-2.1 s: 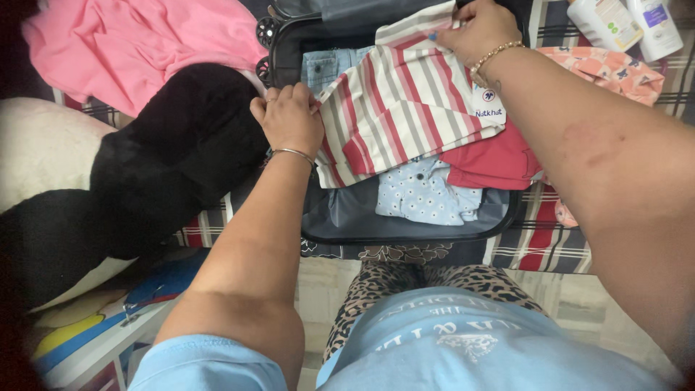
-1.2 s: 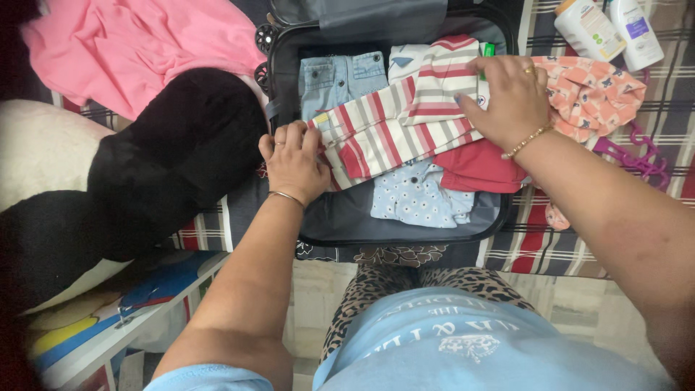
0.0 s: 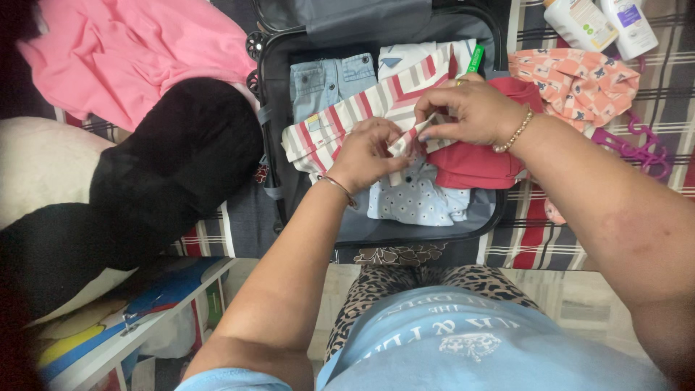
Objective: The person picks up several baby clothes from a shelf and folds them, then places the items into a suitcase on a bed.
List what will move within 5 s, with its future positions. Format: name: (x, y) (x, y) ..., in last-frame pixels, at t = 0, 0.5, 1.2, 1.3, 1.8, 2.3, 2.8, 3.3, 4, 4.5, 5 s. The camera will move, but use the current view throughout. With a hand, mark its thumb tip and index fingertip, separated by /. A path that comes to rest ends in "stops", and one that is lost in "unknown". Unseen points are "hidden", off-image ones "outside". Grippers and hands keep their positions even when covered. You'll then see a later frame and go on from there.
red striped baby shirt: (375, 109) (387, 124) (385, 119) (388, 120) (394, 100) (394, 100) (394, 100) (407, 115) (320, 147) (322, 157) (322, 155)
red baby shorts: (480, 157) (480, 157) (493, 141) (495, 143) (554, 88) (357, 139) (343, 139) (338, 129) (316, 187) hidden hidden
left hand: (407, 162)/(395, 140) (338, 139)/(318, 122) (366, 143)/(348, 120) (367, 142)/(349, 119) (356, 139)/(344, 127) (327, 153)/(323, 135) (318, 159)/(280, 131) (385, 179)/(368, 133) (313, 141)/(295, 132) (298, 149)/(288, 124) (310, 168)/(305, 136)
right hand: (430, 139)/(424, 122) (447, 71)/(435, 61) (530, 116)/(529, 124) (529, 125)/(525, 129) (566, 82)/(549, 63) (402, 121)/(398, 102) (408, 130)/(412, 109) (443, 125)/(451, 129) (336, 200)/(329, 179) (370, 145)/(376, 130) (349, 148)/(343, 137)

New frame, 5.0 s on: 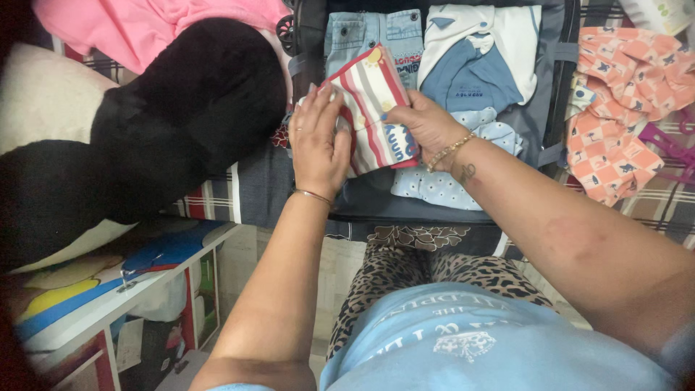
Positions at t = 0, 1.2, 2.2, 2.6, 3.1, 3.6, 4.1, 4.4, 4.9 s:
red striped baby shirt: (369, 112) (373, 167) (377, 162) (383, 161) (380, 180) stops
orange checkered baby shorts: (637, 67) (637, 67) (637, 67) (637, 67) (648, 67) (657, 60) (646, 97) (580, 74) outside
left hand: (341, 132)/(340, 96) (347, 162)/(326, 144) (397, 194)/(377, 133) (397, 194)/(376, 131) (477, 117)/(443, 80) (572, 123)/(543, 71) (618, 57)/(630, 56) (618, 88)/(603, 46) outside
right hand: (385, 115)/(377, 103) (401, 181)/(403, 169) (390, 182)/(386, 133) (399, 182)/(389, 130) (606, 88)/(632, 65) outside outside outside/(674, 89) outside

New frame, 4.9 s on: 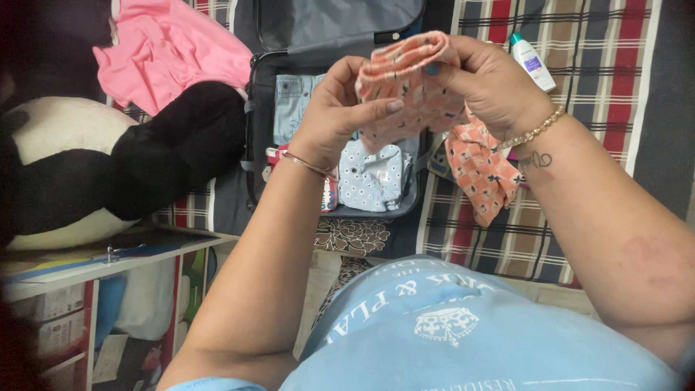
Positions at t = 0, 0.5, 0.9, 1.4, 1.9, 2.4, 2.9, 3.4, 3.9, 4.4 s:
orange checkered baby shorts: (410, 89) (363, 102) (333, 80) (304, 103) (296, 95) (308, 110) (375, 129) (377, 164) stops
orange checkered baby shirt: (482, 172) (482, 172) (482, 172) (482, 172) (482, 172) (482, 172) (482, 172) (464, 133) (479, 158) (497, 141)
left hand: (394, 107)/(381, 74) (378, 72)/(363, 66) (314, 62)/(310, 54) (279, 88)/(292, 85) (269, 88)/(272, 78) (283, 116)/(292, 99) (299, 123)/(307, 113) (347, 100)/(353, 94) (378, 107)/(380, 103) (391, 125)/(398, 126)
right hand: (425, 69)/(412, 61) (401, 97)/(402, 59) (385, 71)/(375, 68) (337, 97)/(338, 91) (332, 107)/(342, 101) (331, 119)/(350, 76) (382, 158)/(370, 156) (440, 166)/(453, 153) (479, 184)/(513, 178) (499, 121)/(496, 105)

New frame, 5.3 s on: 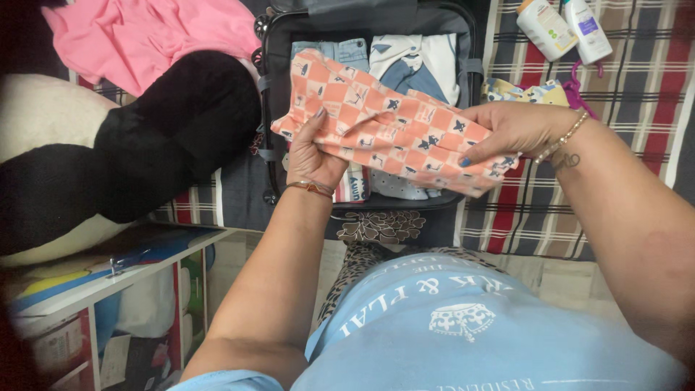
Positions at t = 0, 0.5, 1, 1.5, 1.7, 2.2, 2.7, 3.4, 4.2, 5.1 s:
orange checkered baby shorts: (428, 151) (428, 151) (421, 127) (430, 125) (449, 110) (334, 134) (327, 127) hidden hidden hidden
orange checkered baby shirt: (391, 128) (333, 118) (306, 118) (300, 120) (295, 122) (272, 125) (269, 122) (349, 114) (363, 82) (406, 50)
left hand: (323, 113)/(327, 93) (296, 126)/(298, 120) (264, 129)/(266, 120) (260, 132)/(263, 122) (261, 131)/(264, 121) (267, 132)/(268, 123) (274, 130)/(274, 122) (335, 135)/(316, 129) (382, 126)/(377, 122) (401, 124)/(401, 93)
right hand: (467, 159)/(439, 138) (427, 113)/(431, 100) (399, 182)/(411, 154) (441, 138)/(441, 137) (476, 101)/(474, 92) (340, 121)/(350, 114) (350, 99)/(343, 107) (387, 133)/(393, 120) (394, 87)/(380, 89) (428, 87)/(428, 57)

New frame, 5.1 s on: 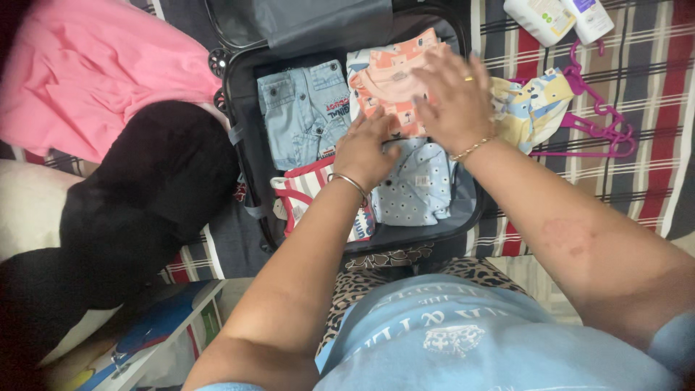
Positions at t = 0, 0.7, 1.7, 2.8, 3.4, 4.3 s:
orange checkered baby shirt: (396, 85) (421, 70) stops
yellow-blue bear print shirt: (532, 109) (588, 127) (520, 196) (452, 184) (357, 141) (353, 144)
left hand: (398, 150)/(392, 113) (478, 155)/(476, 107) (436, 154)/(420, 152) unknown
right hand: (422, 104)/(417, 71) (613, 62)/(593, 61) (617, 147)/(614, 130) (482, 224)/(500, 213) (328, 228)/(324, 215) (428, 177)/(426, 171)

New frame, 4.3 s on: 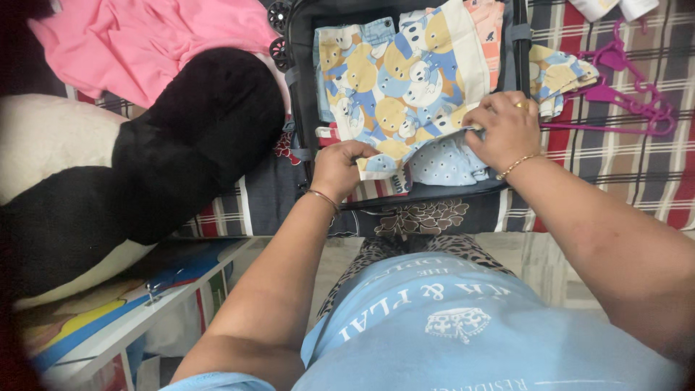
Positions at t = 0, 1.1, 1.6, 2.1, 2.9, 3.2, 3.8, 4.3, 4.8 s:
left hand: (379, 167)/(374, 158) (361, 141)/(333, 138) (348, 151)/(328, 135) (348, 144)/(341, 129) (346, 181)/(351, 177) (357, 172)/(362, 154) (358, 165)/(360, 160) (342, 75)/(317, 48) (343, 69)/(328, 49)
right hand: (469, 134)/(468, 127) (472, 96)/(491, 62) (482, 110)/(492, 88) (420, 133)/(419, 113) (403, 123)/(389, 124) (401, 141)/(391, 135) (399, 119)/(391, 111) (442, 50)/(439, 24) (444, 46)/(447, 30)

